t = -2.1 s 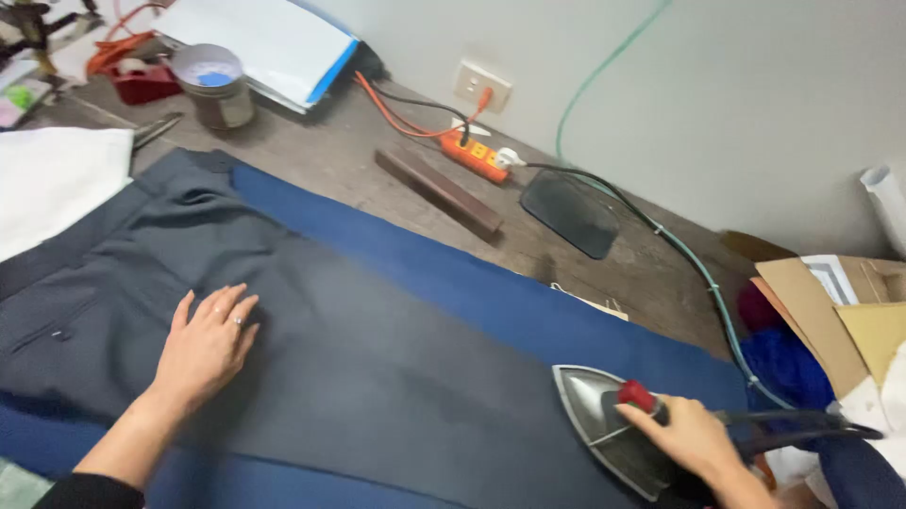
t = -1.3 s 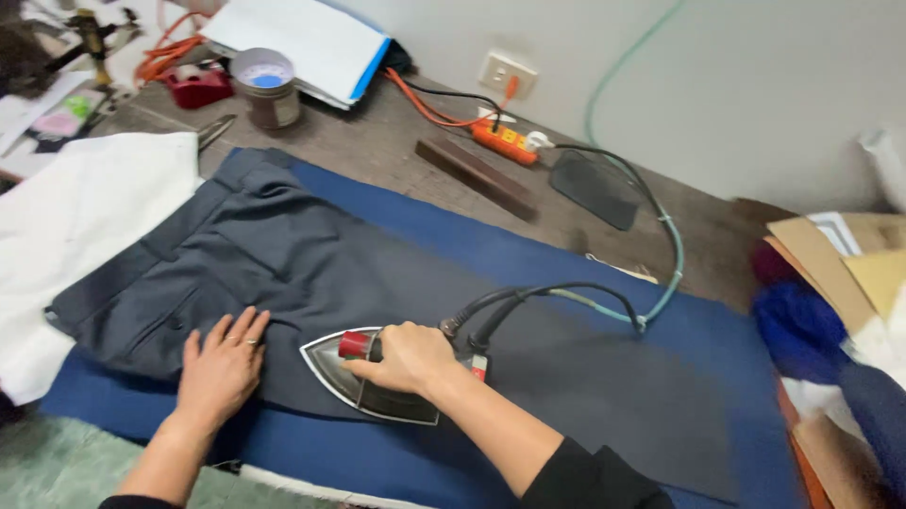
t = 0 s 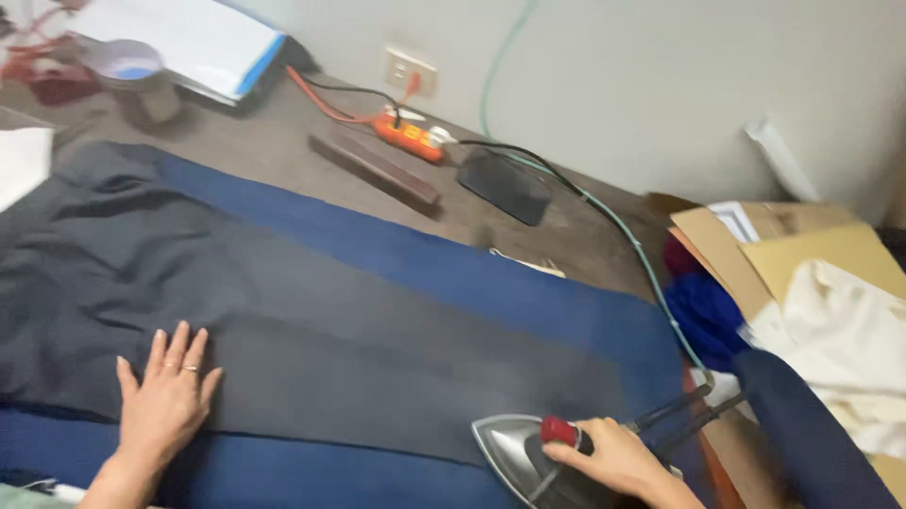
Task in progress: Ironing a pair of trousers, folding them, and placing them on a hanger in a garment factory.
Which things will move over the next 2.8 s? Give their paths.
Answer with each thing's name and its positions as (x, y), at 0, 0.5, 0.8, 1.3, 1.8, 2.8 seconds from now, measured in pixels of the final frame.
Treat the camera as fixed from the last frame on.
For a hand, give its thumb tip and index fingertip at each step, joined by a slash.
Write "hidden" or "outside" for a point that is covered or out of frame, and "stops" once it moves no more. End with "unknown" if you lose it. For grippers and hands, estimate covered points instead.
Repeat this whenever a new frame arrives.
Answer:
steam iron with red button: (545, 464) (342, 286) (440, 269) (539, 249) (539, 240) (539, 240)
dark grey trousers: (283, 332) (283, 332) (283, 332) (283, 332) (283, 332) (315, 354)
left hand: (221, 380)/(202, 334) (173, 410)/(172, 366) (129, 421)/(131, 393) (266, 363)/(279, 340) (313, 365)/(330, 346) (447, 413)/(462, 404)
right hand: (543, 447)/(561, 458) (322, 256)/(358, 275) (431, 226)/(453, 255) (541, 214)/(554, 233) (596, 327)/(590, 324) (615, 366)/(617, 365)

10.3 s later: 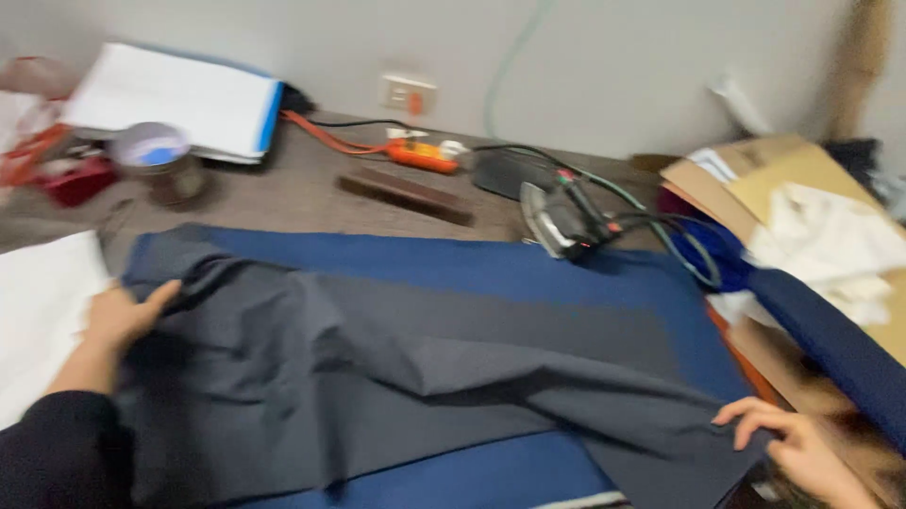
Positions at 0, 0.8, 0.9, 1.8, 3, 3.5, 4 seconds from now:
dark grey trousers: (396, 382) hidden hidden outside outside outside outside
right hand: (776, 461)/(740, 451) outside outside outside outside outside outside

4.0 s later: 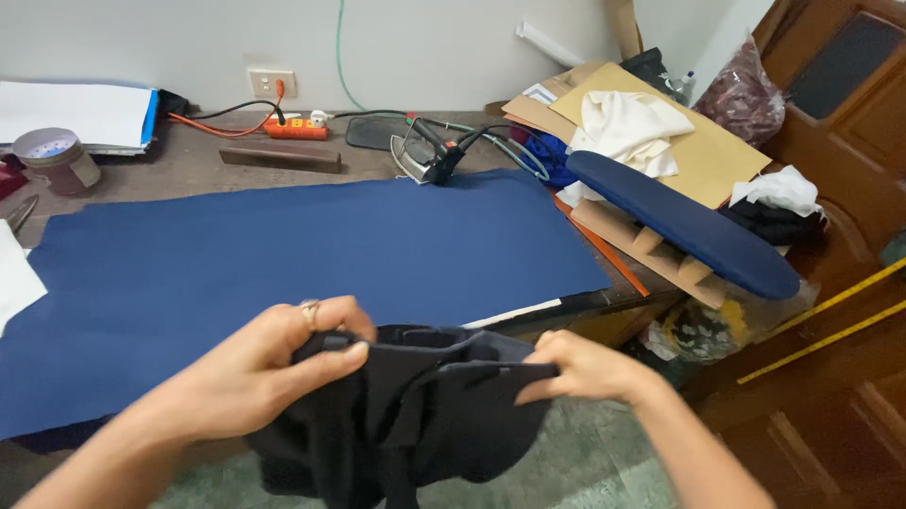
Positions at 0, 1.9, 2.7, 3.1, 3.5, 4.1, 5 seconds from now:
dark grey trousers: (403, 417) (386, 305) (365, 299) (359, 270) (361, 282) (358, 281) (357, 275)
left hand: (368, 358)/(363, 371) (218, 182)/(164, 178) (281, 229)/(267, 215) (357, 266)/(356, 260) (360, 270)/(361, 269) (343, 231)/(337, 227) (371, 236)/(377, 215)
right hand: (521, 399)/(523, 396) (527, 111)/(528, 123) (396, 202)/(399, 194) (381, 248)/(387, 253) (358, 306)/(367, 306) (353, 303)/(369, 304) (437, 349)/(446, 350)

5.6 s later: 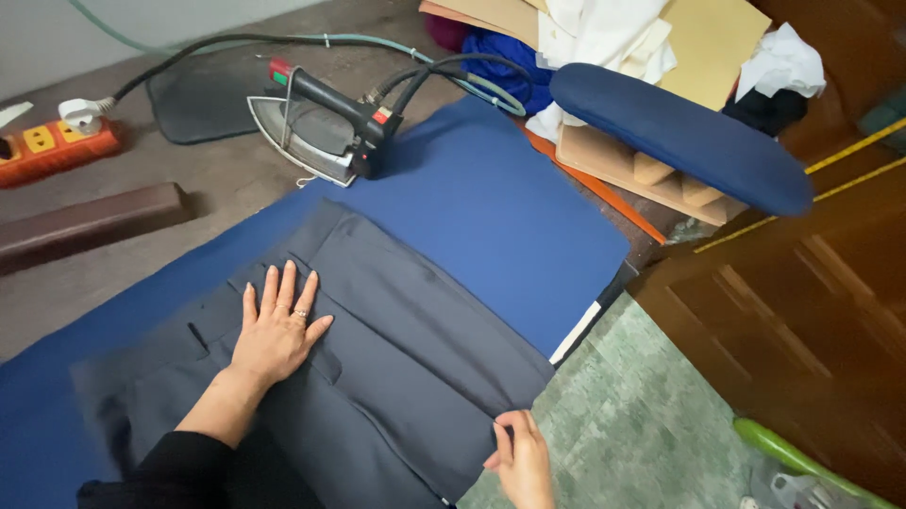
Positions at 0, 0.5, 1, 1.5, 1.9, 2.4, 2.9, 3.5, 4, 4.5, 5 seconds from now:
steam iron with red button: (320, 124) (320, 124) (320, 124) (320, 124) (320, 124) (320, 124) (320, 124) (320, 124) (327, 128) (320, 134) (409, 317)
left hand: (329, 323)/(314, 275) (332, 324)/(315, 276) (331, 325)/(315, 278) (332, 323)/(315, 277) (330, 323)/(314, 276) (332, 329)/(315, 279) (433, 386)/(415, 326) (444, 369)/(421, 316) (452, 330)/(454, 315) unknown
right hand: (500, 425)/(497, 431) (517, 422)/(520, 427) (543, 367)/(545, 370) (516, 451)/(521, 435) (532, 455)/(530, 445) (531, 439)/(540, 449) (433, 288)/(432, 274) (434, 277)/(438, 264) (343, 123)/(350, 102) (292, 104)/(319, 122) (421, 299)/(449, 314)

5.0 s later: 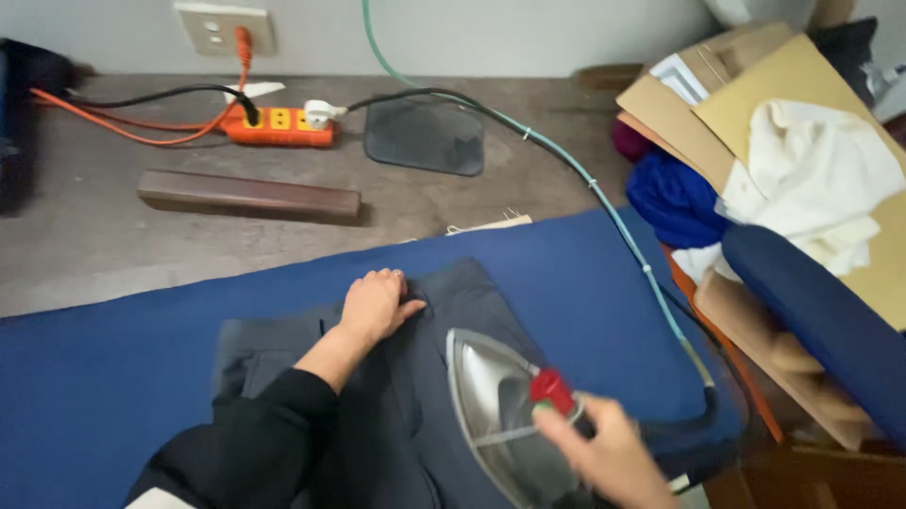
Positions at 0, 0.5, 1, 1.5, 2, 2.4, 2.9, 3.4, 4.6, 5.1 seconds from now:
steam iron with red button: (521, 424) (479, 436) (511, 478) (501, 372) (591, 475) (533, 508) (392, 488) outside outside outside
dark grey trousers: (396, 396) (401, 397) (414, 394) (413, 399) (418, 399) (405, 413) (421, 394) (423, 418) (408, 410) (411, 399)
left hand: (423, 305)/(399, 297) (423, 296)/(394, 302) (438, 290)/(413, 298) (441, 282)/(420, 289) (406, 276)/(384, 291) (384, 312)/(369, 312) (382, 305)/(371, 310) (356, 319)/(336, 322) (322, 300)/(305, 294) (398, 291)/(380, 272)
right hand: (539, 411)/(560, 440) (466, 409)/(486, 434) (512, 460)/(532, 496) (488, 344)/(514, 377) (590, 446)/(608, 488) (539, 468)/(552, 505) (384, 446)/(427, 474) outside outside outside

